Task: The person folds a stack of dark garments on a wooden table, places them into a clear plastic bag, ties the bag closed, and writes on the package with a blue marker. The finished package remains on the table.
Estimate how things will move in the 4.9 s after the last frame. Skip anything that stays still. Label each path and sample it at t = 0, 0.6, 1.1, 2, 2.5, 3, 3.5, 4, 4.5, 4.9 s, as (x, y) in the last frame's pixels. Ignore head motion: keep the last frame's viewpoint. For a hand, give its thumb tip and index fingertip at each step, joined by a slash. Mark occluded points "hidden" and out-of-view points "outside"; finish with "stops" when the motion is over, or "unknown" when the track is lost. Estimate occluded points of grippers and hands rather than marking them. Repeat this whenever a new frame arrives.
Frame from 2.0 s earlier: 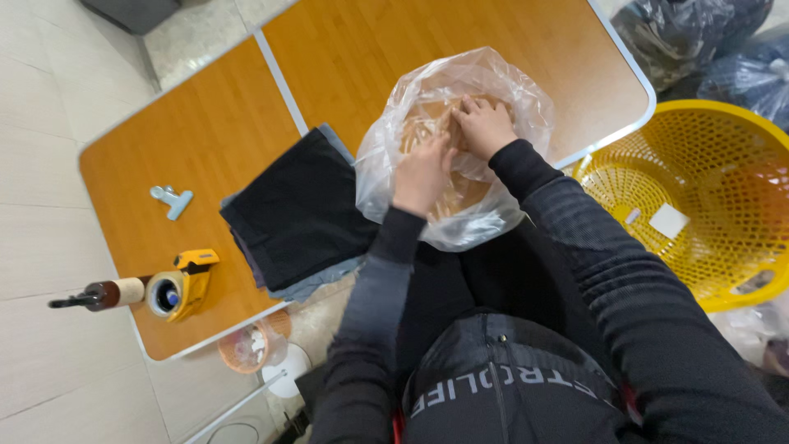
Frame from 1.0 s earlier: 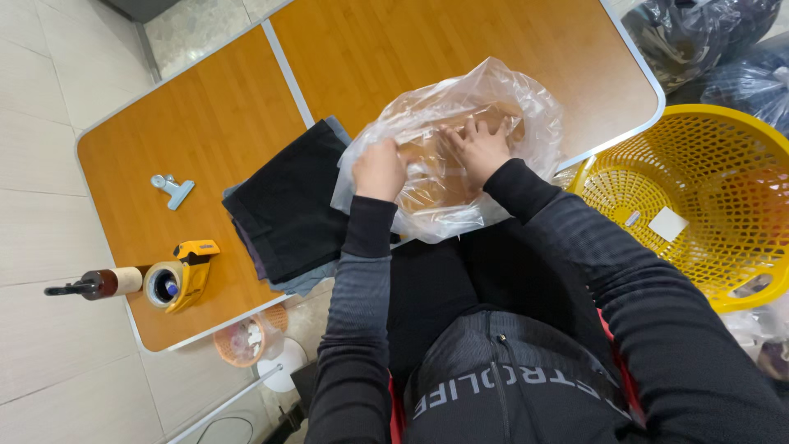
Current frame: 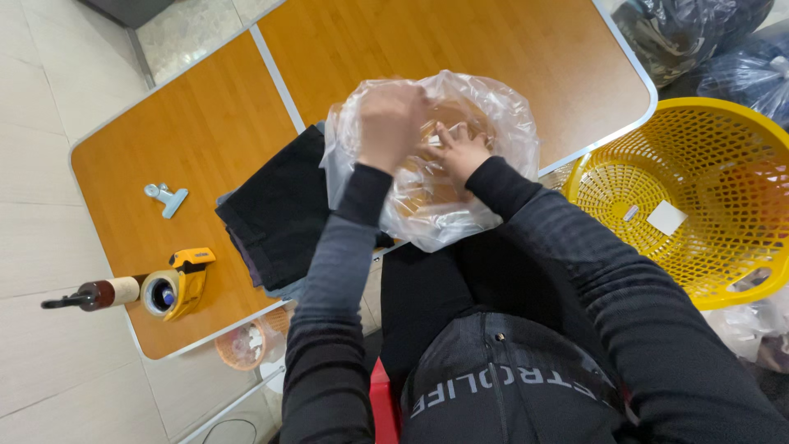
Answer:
clear plastic bag: (434, 160) (428, 144) (429, 150) (440, 137) stops
stack of folded dark garments: (286, 210) (286, 210) (286, 210) (286, 210) (286, 210) (286, 210) (286, 210) (298, 252) (310, 250) (324, 270)
left hand: (424, 110)/(416, 100) (428, 173)/(413, 120) (421, 164)/(401, 121) (369, 183)/(360, 169) (325, 212)/(292, 195) (328, 220)/(293, 202) (330, 233)/(293, 217) (255, 296)/(232, 305) (286, 309)/(274, 308) (282, 317)/(303, 297)
right hand: (464, 196)/(418, 151) (463, 164)/(435, 106) (494, 169)/(493, 170) (434, 207)/(420, 173) (450, 224)/(416, 204) (438, 214)/(421, 177) (364, 241)/(362, 212) (359, 234)/(372, 200) (363, 234)/(378, 215) (370, 242)/(369, 212)

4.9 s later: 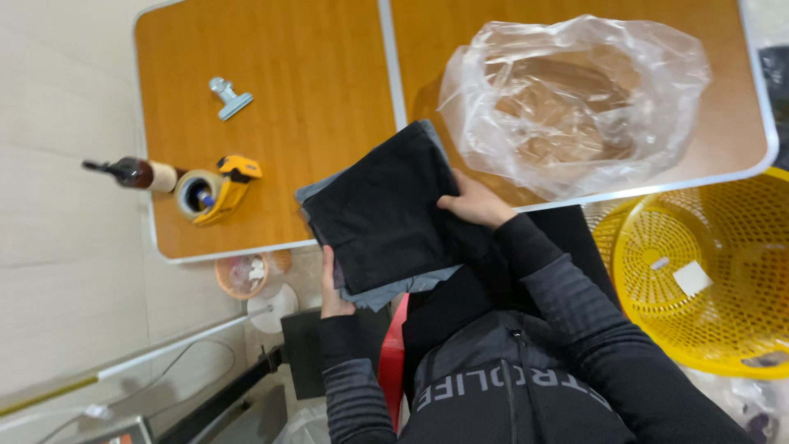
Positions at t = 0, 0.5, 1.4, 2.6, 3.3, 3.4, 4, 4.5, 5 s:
clear plastic bag: (572, 106) (572, 106) (572, 106) (572, 106) (572, 106) (572, 106) (569, 117) (569, 119) (615, 98)
stack of folded dark garments: (385, 215) (374, 213) (604, 86) (558, 109) (538, 112) (538, 112) (542, 127) (540, 125) (536, 123)
left hand: (328, 249)/(349, 236) (325, 250)/(330, 267) (534, 76)/(534, 66) (497, 109)/(484, 97) (602, 108)/(613, 66) (602, 110)/(611, 68) (593, 90)/(621, 21) (585, 93)/(614, 80) (592, 90)/(598, 72)
right hand: (439, 201)/(443, 171) (434, 204)/(429, 167) (663, 96)/(678, 60) (617, 127)/(656, 77) (642, 113)/(666, 97) (639, 99)/(655, 95) (623, 92)/(626, 68) (648, 99)/(650, 106) (631, 98)/(637, 100)

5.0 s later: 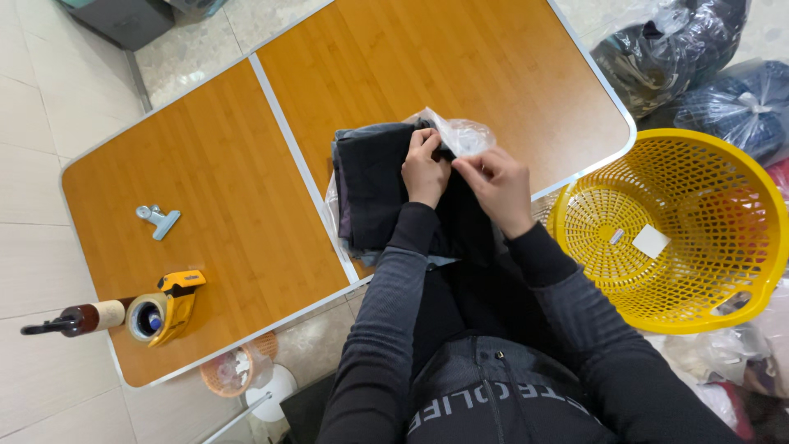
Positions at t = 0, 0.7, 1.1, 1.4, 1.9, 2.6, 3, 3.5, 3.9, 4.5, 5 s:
clear plastic bag: (425, 183) (425, 178) (432, 181) (440, 195) (424, 241) (407, 214) (389, 230) (378, 238) (397, 236) (345, 243) (243, 306)
stack of folded dark garments: (411, 192) (412, 185) (411, 178) (404, 178) (414, 188) (410, 197) (408, 199) (399, 205) (415, 206) (412, 202) (397, 201)
left hand: (444, 152)/(442, 138) (482, 219)/(470, 183) (465, 227)/(470, 184) (455, 204)/(447, 173) (450, 212)/(449, 197) (350, 230)/(349, 236) (316, 237)/(324, 241) (275, 241)/(309, 240) (323, 208)/(308, 211) (293, 195)/(294, 195) (251, 190)/(257, 184)
right hand: (459, 163)/(467, 162) (509, 196)/(525, 182) (526, 192)/(528, 193) (526, 197)/(525, 195) (508, 190)/(514, 182) (376, 269)/(369, 202) (388, 243)/(382, 212) (370, 250)/(375, 235) (328, 191)/(332, 183) (330, 202)/(349, 196) (412, 159)/(412, 115)

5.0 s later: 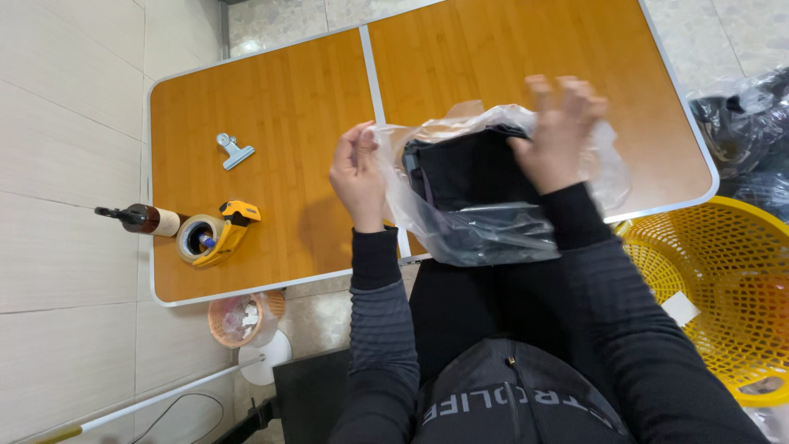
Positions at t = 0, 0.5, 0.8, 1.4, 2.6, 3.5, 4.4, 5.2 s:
clear plastic bag: (496, 185) (499, 176) (535, 169) (515, 167) (509, 164) (501, 153) (504, 138) (479, 149)
stack of folded dark garments: (483, 183) (483, 183) (503, 173) (492, 178) (497, 179) (513, 158) (509, 163) (486, 157)
left hand: (367, 131)/(370, 127) (373, 111)/(362, 100) (434, 135)/(439, 101) (409, 151)/(396, 127) (543, 123)/(540, 121) (505, 164)/(505, 150) (305, 56)/(314, 49) (421, 177)/(396, 158)
right hand: (516, 144)/(535, 98) (578, 123)/(626, 45) (452, 170)/(449, 161) (411, 147)/(424, 143) (587, 110)/(577, 91) (591, 193)/(639, 139) outside/(781, 14) (484, 197)/(473, 174)

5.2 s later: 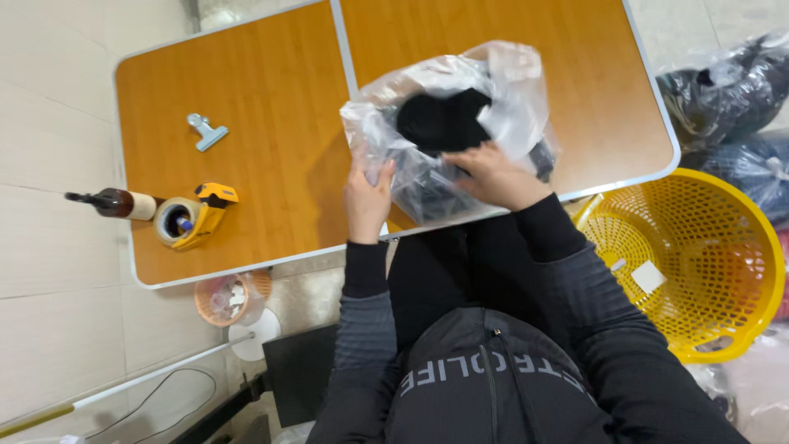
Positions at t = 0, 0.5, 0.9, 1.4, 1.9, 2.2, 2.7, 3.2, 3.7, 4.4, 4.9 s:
clear plastic bag: (450, 133) (456, 140) (449, 159) (451, 161) (443, 161) (451, 161) (459, 165) (462, 148) (463, 168) (486, 157) (498, 142)
stack of folded dark garments: (456, 142) (458, 150) (454, 170) (456, 172) (456, 164) (456, 164) (456, 164) (456, 164) (458, 174) (481, 160) (467, 153)
left hand: (391, 162)/(366, 143) (407, 169)/(356, 133) (364, 177)/(357, 120) (370, 193)/(369, 172) (348, 198)/(307, 141) (462, 180)/(479, 141) (443, 152)/(436, 113) (419, 158)/(417, 152) (383, 190)/(381, 180) (381, 170)/(388, 166) (376, 166)/(376, 157)
right hand: (456, 182)/(445, 159) (425, 224)/(416, 211) (402, 246)/(404, 204) (393, 261)/(397, 208) (424, 184)/(434, 152) (475, 181)/(480, 126) (491, 165)/(497, 130) (526, 138)/(522, 126) (580, 134)/(575, 128) (568, 126)/(559, 126) (608, 117)/(588, 110)

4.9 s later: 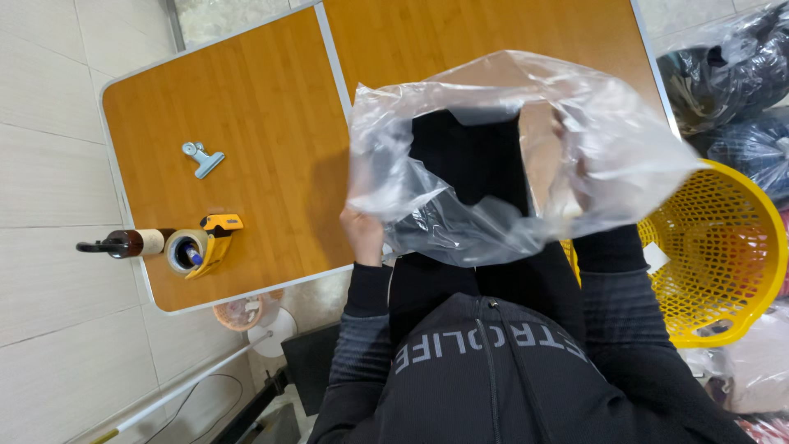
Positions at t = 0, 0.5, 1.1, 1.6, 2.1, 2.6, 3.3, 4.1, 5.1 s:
clear plastic bag: (493, 160) (470, 157) (458, 157) (461, 156) (464, 160) (475, 166) (470, 173) (459, 184) (459, 179)
left hand: (369, 194)/(369, 181) (349, 191)/(360, 180) (346, 194)/(359, 182) (339, 195)/(350, 183) (339, 195)/(334, 169) (420, 188)/(414, 176) (357, 211)/(334, 171) (482, 218)/(447, 180) (422, 175)/(425, 167)
right hand: (606, 128)/(585, 119) (653, 176)/(632, 155) (391, 184)/(382, 178) (383, 200)/(381, 182) (470, 169)/(465, 133) (628, 128)/(651, 111) (560, 193)/(599, 98) (487, 196)/(483, 177) (493, 226)/(504, 149)

